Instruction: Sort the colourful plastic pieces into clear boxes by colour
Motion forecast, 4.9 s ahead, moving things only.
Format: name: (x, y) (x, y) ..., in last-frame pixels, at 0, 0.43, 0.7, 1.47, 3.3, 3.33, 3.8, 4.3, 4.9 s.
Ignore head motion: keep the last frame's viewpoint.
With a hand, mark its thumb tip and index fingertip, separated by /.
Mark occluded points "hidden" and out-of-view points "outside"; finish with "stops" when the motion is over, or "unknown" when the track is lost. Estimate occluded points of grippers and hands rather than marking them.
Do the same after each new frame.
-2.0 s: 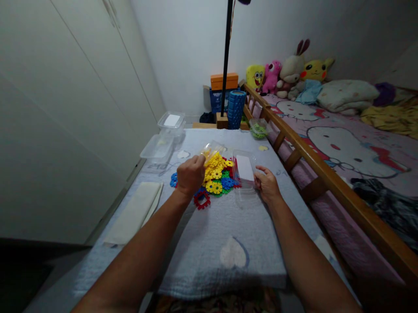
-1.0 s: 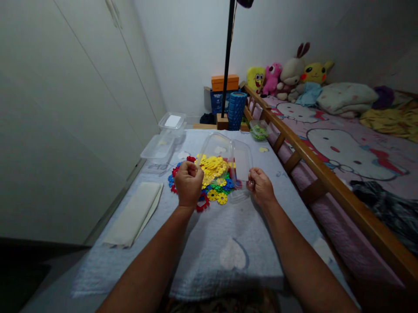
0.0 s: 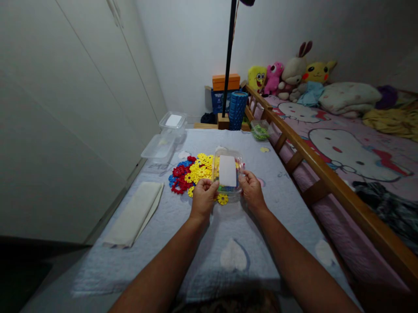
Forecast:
clear plastic box: (227, 177) (225, 174) (222, 173) (223, 172) (156, 146) stops
clear lid with white label: (227, 170) (225, 169) (222, 167) (223, 168) (154, 138) stops
pile of multicoloured plastic gears: (202, 177) (202, 177) (202, 177) (202, 177) (202, 177) (202, 177) (202, 177) (207, 178) (211, 179)
left hand: (220, 181)/(212, 185) (217, 178)/(209, 184) (215, 178)/(207, 184) (216, 179)/(208, 185) (138, 147)/(134, 149) (139, 147)/(134, 150) (190, 168)/(186, 165) (204, 169)/(202, 161) (199, 167)/(199, 164)
right hand: (238, 176)/(238, 173) (234, 178)/(235, 173) (232, 180)/(234, 170) (233, 179)/(233, 168) (248, 171)/(248, 166) (248, 171)/(248, 167) (247, 172)/(245, 168) (244, 173)/(242, 170) (236, 162)/(235, 161)

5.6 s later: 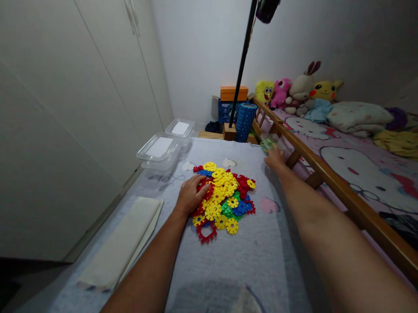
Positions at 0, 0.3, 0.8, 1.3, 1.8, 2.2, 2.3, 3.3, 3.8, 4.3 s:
clear plastic box: (270, 144) (269, 145) (270, 169) (273, 188) (277, 194) (275, 196) (275, 194) (279, 203) (282, 207) (282, 207)
plain clear lid: (272, 140) (271, 141) (271, 165) (275, 184) (279, 190) (276, 189) (276, 187) (282, 199) (286, 202) (287, 198)
bunch of yellow plastic gears: (220, 189) (220, 189) (222, 189) (229, 191) (234, 192) stops
bunch of lime green plastic gears: (268, 145) (268, 146) (267, 167) (270, 189) (274, 194) (273, 195) (273, 194) (274, 200) (276, 205) (275, 205)
pile of multicoloured plastic gears: (221, 197) (221, 197) (221, 198) (224, 202) (227, 208) (233, 218) stops
left hand: (207, 185)/(208, 179) (207, 185)/(207, 179) (208, 186)/(208, 180) (223, 194)/(221, 183) (230, 200)/(225, 186) (266, 216)/(264, 201) (274, 221)/(268, 201) (267, 212)/(256, 191) (269, 213)/(260, 193) (268, 215)/(258, 188)
right hand: (267, 159)/(265, 156) (271, 159)/(266, 156) (268, 182)/(266, 180) (263, 203)/(265, 199) (265, 205)/(266, 204) (281, 182)/(282, 179) (280, 180)/(282, 177) (285, 182)/(286, 174) (292, 194)/(293, 179) (296, 197)/(299, 181)

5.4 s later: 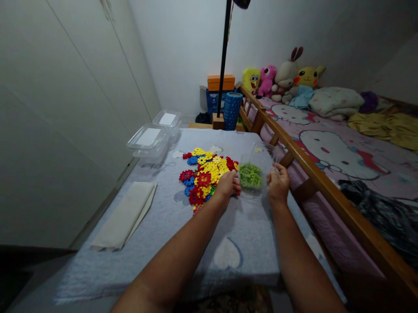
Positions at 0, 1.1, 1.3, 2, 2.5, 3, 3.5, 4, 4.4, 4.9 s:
clear plastic box: (251, 175) (202, 155) (191, 158) (209, 162) (194, 145) (204, 158) (224, 173) (223, 173) (222, 166) (221, 167)
plain clear lid: (261, 163) (250, 171) (246, 174) (250, 173) (251, 167) (242, 166) (229, 168) (225, 169) (223, 162) (222, 164)
bunch of lime green plastic gears: (250, 176) (199, 158) (191, 161) (209, 165) (204, 167) stops
left hand: (237, 168)/(237, 177) (192, 162)/(186, 165) (186, 165)/(182, 168) (203, 178)/(204, 182) (192, 168)/(191, 173) (191, 170)/(183, 176) (209, 179)/(208, 187) (214, 183)/(207, 188) (211, 179)/(204, 184) (211, 181)/(207, 186)
right hand: (271, 168)/(272, 165) (258, 172)/(261, 169) (254, 174)/(256, 171) (257, 173)/(258, 171) (260, 172)/(262, 170) (253, 168)/(253, 163) (240, 173)/(241, 170) (234, 175)/(241, 168) (233, 178)/(235, 170) (230, 180)/(235, 167)

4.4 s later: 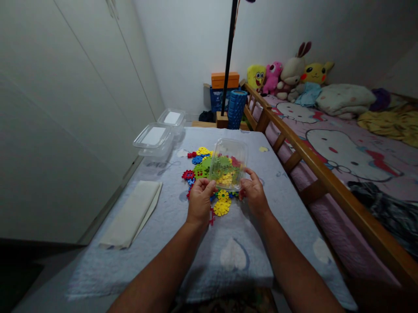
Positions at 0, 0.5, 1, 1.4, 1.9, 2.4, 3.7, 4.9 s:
left hand: (217, 180)/(210, 185) (217, 181)/(213, 187) (219, 182)/(213, 187) (219, 182)/(213, 187) (219, 182)/(213, 187) (220, 181)/(214, 187) (224, 178)/(216, 184) (236, 177)/(227, 182)

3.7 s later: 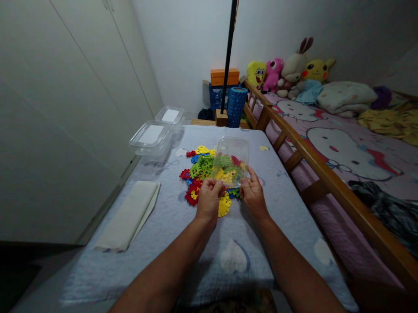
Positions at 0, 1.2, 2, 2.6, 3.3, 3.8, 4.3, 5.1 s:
clear plastic box: (231, 164) (234, 161) (217, 141) (188, 133) (191, 133) stops
plain clear lid: (231, 161) (236, 158) (218, 137) (188, 128) (191, 126) stops
bunch of lime green plastic gears: (210, 166) (210, 166) (210, 166) (210, 166) (210, 166) (210, 166) (210, 166) (214, 175)
left hand: (224, 178)/(216, 184) (236, 178)/(227, 182) (214, 157)/(207, 163) (188, 139)/(185, 142) (189, 139)/(189, 136) (190, 139)/(188, 134) (191, 140)/(188, 136) (217, 164)/(213, 162)
right hand: (241, 178)/(243, 165) (243, 177)/(247, 165) (248, 177)/(252, 166) (239, 181)/(243, 170) stops

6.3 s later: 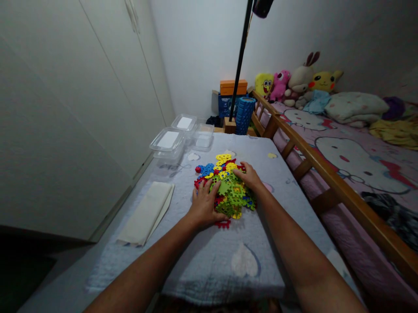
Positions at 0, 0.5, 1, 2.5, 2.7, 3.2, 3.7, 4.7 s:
bunch of lime green plastic gears: (231, 191) (237, 184) (218, 175) (219, 200) (221, 203) (219, 205) (218, 207) (217, 221)
pile of multicoloured plastic gears: (225, 188) (229, 184) (224, 189) (221, 194) (221, 194) (221, 191) (221, 190) (220, 195)
left hand: (227, 219)/(220, 183) (234, 199)/(224, 174) (212, 180)/(208, 169) (204, 174)/(200, 167) (204, 174)/(199, 167) (208, 176)/(203, 168) (216, 179)/(211, 168) (218, 179)/(214, 168)
right hand: (233, 170)/(239, 163) (238, 171)/(242, 164) (222, 173)/(224, 163) (220, 184)/(216, 176) (229, 208)/(227, 178) (231, 202)/(233, 178) (232, 181)/(237, 165) (225, 167)/(226, 162)

